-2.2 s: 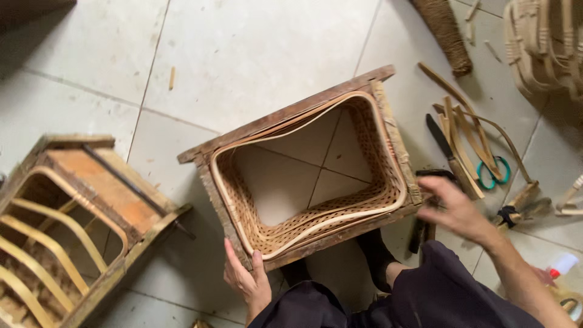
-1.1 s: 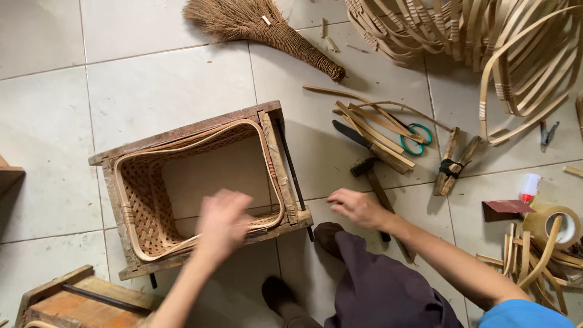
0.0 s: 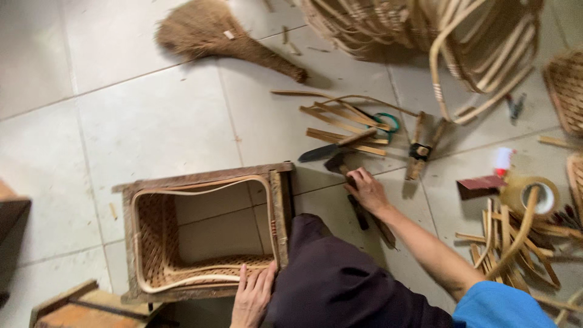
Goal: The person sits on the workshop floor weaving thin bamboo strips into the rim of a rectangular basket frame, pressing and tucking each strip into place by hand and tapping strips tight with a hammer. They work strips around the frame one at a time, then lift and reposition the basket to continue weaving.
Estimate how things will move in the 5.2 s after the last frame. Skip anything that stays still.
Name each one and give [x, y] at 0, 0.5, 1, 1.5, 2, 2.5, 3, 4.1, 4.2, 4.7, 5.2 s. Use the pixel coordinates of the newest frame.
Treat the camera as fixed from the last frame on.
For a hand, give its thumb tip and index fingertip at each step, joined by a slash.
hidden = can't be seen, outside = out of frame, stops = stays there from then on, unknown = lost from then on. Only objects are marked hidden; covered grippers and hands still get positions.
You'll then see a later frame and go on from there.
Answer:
woven basket in wooden frame: [206, 235] [211, 235] [208, 205] [213, 195] [217, 194] [218, 195] [219, 195] [215, 197] [212, 196] [204, 194] [193, 199]
wooden-handled knife: [338, 146] [338, 147] [354, 143] [318, 185] [315, 185] [313, 187] [316, 173] [360, 199] [371, 200] [367, 180] hidden
long curved bamboo strip: [373, 99] [373, 99] [373, 99] [373, 99] [373, 99] [373, 99] [373, 99] [373, 99] [373, 99] [363, 98] [352, 79]
left hand: [272, 288]/[271, 262] [284, 294]/[273, 262] [287, 240]/[271, 219] [272, 168]/[267, 169] [267, 142]/[266, 141] [266, 144]/[268, 140] [271, 149]/[268, 141] [299, 187]/[282, 182] [303, 211]/[285, 196] [278, 225]/[272, 207] [286, 237]/[259, 221]
right hand: [346, 183]/[349, 173] [327, 160]/[326, 148] [331, 136]/[323, 132] [279, 153]/[286, 151] [278, 152]/[285, 149] [277, 151]/[285, 148] [276, 148]/[280, 149] [327, 164]/[331, 163] [345, 162]/[349, 159] [392, 116]/[396, 100] [395, 94]/[398, 94]

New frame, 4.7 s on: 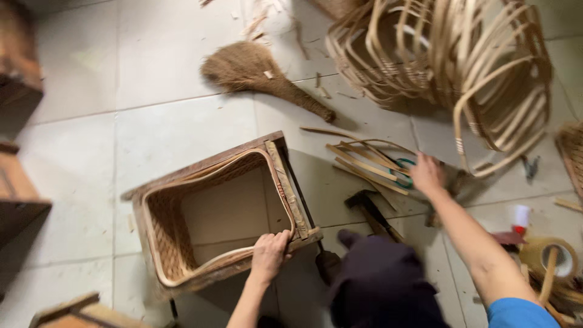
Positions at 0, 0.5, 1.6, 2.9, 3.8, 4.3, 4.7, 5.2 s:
woven basket in wooden frame: [221, 216] [210, 221] [232, 279] stops
long curved bamboo strip: [384, 143] [377, 127] [276, 279] hidden [238, 255] [255, 259] [263, 260] [263, 252]
left hand: [290, 257]/[287, 237] [298, 271]/[272, 251] [319, 250]/[293, 225] [278, 241]/[274, 227] [180, 257]/[196, 248] [282, 243]/[283, 235] [284, 241]/[282, 229] [287, 240]/[292, 233]
right hand: [411, 163]/[415, 148] [417, 143]/[419, 143] [183, 247]/[171, 241] [181, 210]/[192, 202] [191, 223]/[201, 227] [165, 217]/[176, 206] [167, 225]/[186, 215] [183, 222]/[192, 209]

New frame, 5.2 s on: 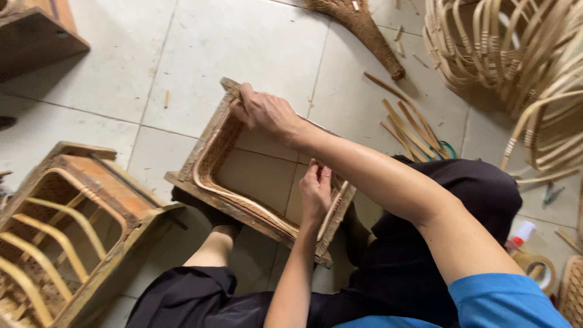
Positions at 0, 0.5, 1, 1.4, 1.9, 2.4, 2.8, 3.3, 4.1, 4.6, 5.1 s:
woven basket in wooden frame: [269, 173] [269, 173] [269, 173] [269, 173] [272, 177] [270, 176] [269, 176] [268, 178] [281, 175] [271, 174] [271, 174]
long curved bamboo strip: [312, 161] [302, 146] [296, 138] [293, 133] [302, 129] [291, 121] [297, 121] [295, 134] [243, 136] stops
long curved bamboo strip: [399, 95] [399, 95] [399, 95] [399, 95] [399, 95] [399, 95] [399, 95] [399, 95] [407, 58] [283, 188] [291, 190]
left hand: [325, 166]/[329, 164] [302, 159]/[314, 152] [311, 161]/[316, 162] [311, 143]/[312, 147] [280, 130]/[279, 132] [277, 136]/[278, 132] [269, 133]/[271, 127] [263, 144]/[270, 141] [325, 212]/[324, 208] [315, 194]/[311, 180] [313, 193]/[314, 188]
right hand: [237, 109]/[248, 101] [250, 134]/[247, 123] [243, 134]/[240, 121] [308, 115]/[302, 100] [305, 146]/[301, 121] [311, 168]/[298, 149] [306, 166]/[288, 153] [309, 160]/[301, 148] [446, 45]/[445, 47] [206, 124]/[220, 131] [214, 128]/[229, 128]

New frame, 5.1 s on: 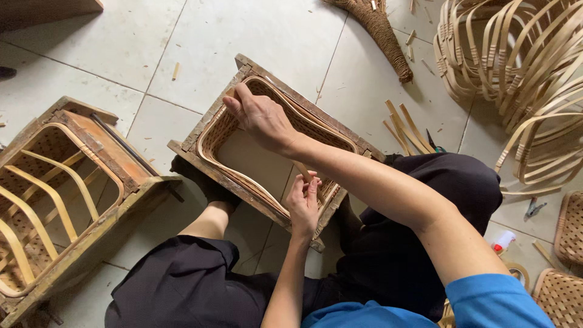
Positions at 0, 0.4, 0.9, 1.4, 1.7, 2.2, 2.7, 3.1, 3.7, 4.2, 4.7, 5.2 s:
woven basket in wooden frame: [275, 150] [275, 150] [275, 150] [275, 150] [282, 158] [279, 116] [296, 93] [288, 110] [289, 119] stops
wooden-handled knife: hidden hidden hidden hidden hidden hidden hidden [391, 201] [416, 185] [416, 175] stops
hammer: [406, 174] [406, 174] [406, 174] [406, 174] [406, 174] [406, 174] [406, 174] [406, 174] [406, 174] [396, 192] [391, 157] [388, 155]
long curved bamboo strip: [299, 165] [283, 162] [273, 165] [267, 147] [323, 83] stops
left hand: [313, 179]/[315, 175] [309, 174]/[311, 173] [305, 173]/[307, 175] [300, 160]/[288, 151] [272, 153]/[270, 144] [139, 237]/[136, 222] [274, 165]/[283, 129] [278, 189]/[282, 154] [302, 195]/[305, 162] [299, 194]/[297, 164] [304, 195]/[303, 167] [306, 194]/[306, 167]
right hand: [226, 100]/[239, 103] [238, 125]/[236, 112] [244, 142]/[241, 133] [288, 155]/[274, 138] [299, 234]/[295, 207] [315, 182]/[299, 158] [378, 124]/[374, 111] [381, 189]/[396, 179] [410, 173]/[408, 178] [374, 193]/[385, 187] [375, 196]/[380, 179] [370, 199]/[373, 176]

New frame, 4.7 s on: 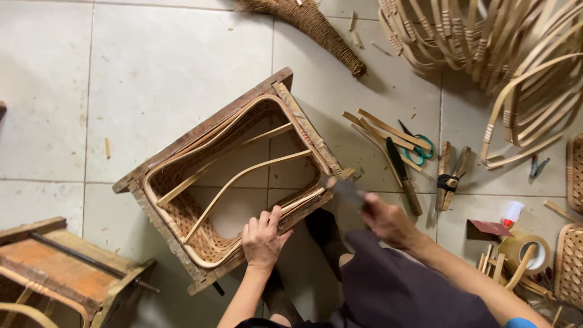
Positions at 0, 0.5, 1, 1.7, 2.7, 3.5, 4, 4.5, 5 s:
woven basket in wooden frame: [237, 180] [238, 180] [238, 187] [243, 189] stops
hammer: [357, 197] [352, 207] [387, 193] [363, 177] stops
short bamboo strip: [394, 129] [394, 129] [394, 129] [392, 133] [289, 184] [290, 176] [292, 179] [286, 184] [268, 175]
short bamboo strip: hidden hidden hidden hidden [386, 147] [386, 147] [386, 147] [386, 147] [397, 140]
left hand: [288, 232]/[276, 207] [290, 232]/[278, 207] [287, 241]/[277, 214] [295, 242]/[288, 216] [300, 240]/[290, 221] [238, 145]/[235, 145] [236, 138]/[226, 133] [234, 138]/[225, 134] [279, 249]/[263, 231]
right hand: [362, 211]/[362, 192] [357, 218]/[352, 195] [382, 207]/[389, 189] [362, 133]/[361, 128] [269, 121]/[269, 129] [265, 127]/[274, 134] [267, 131]/[274, 132] [264, 136]/[267, 134] [350, 118]/[355, 106]

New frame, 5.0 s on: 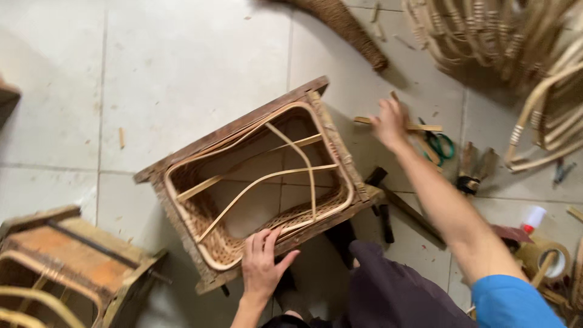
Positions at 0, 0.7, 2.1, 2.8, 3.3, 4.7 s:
short bamboo strip: [417, 138] [304, 169] [287, 187] [281, 197] stops
short bamboo strip: [410, 127] [410, 127] [410, 127] [410, 127] [410, 127] [268, 195]
left hand: [292, 245]/[276, 227] [294, 247]/[281, 229] [240, 142]/[235, 138] [219, 158]/[212, 152] [214, 156]/[209, 152] [286, 256]/[272, 243]
right hand: [367, 114]/[373, 101] [292, 109]/[282, 107] [265, 147]/[266, 144] [243, 146]/[233, 124] [235, 142]/[223, 123] [247, 137]/[248, 142]

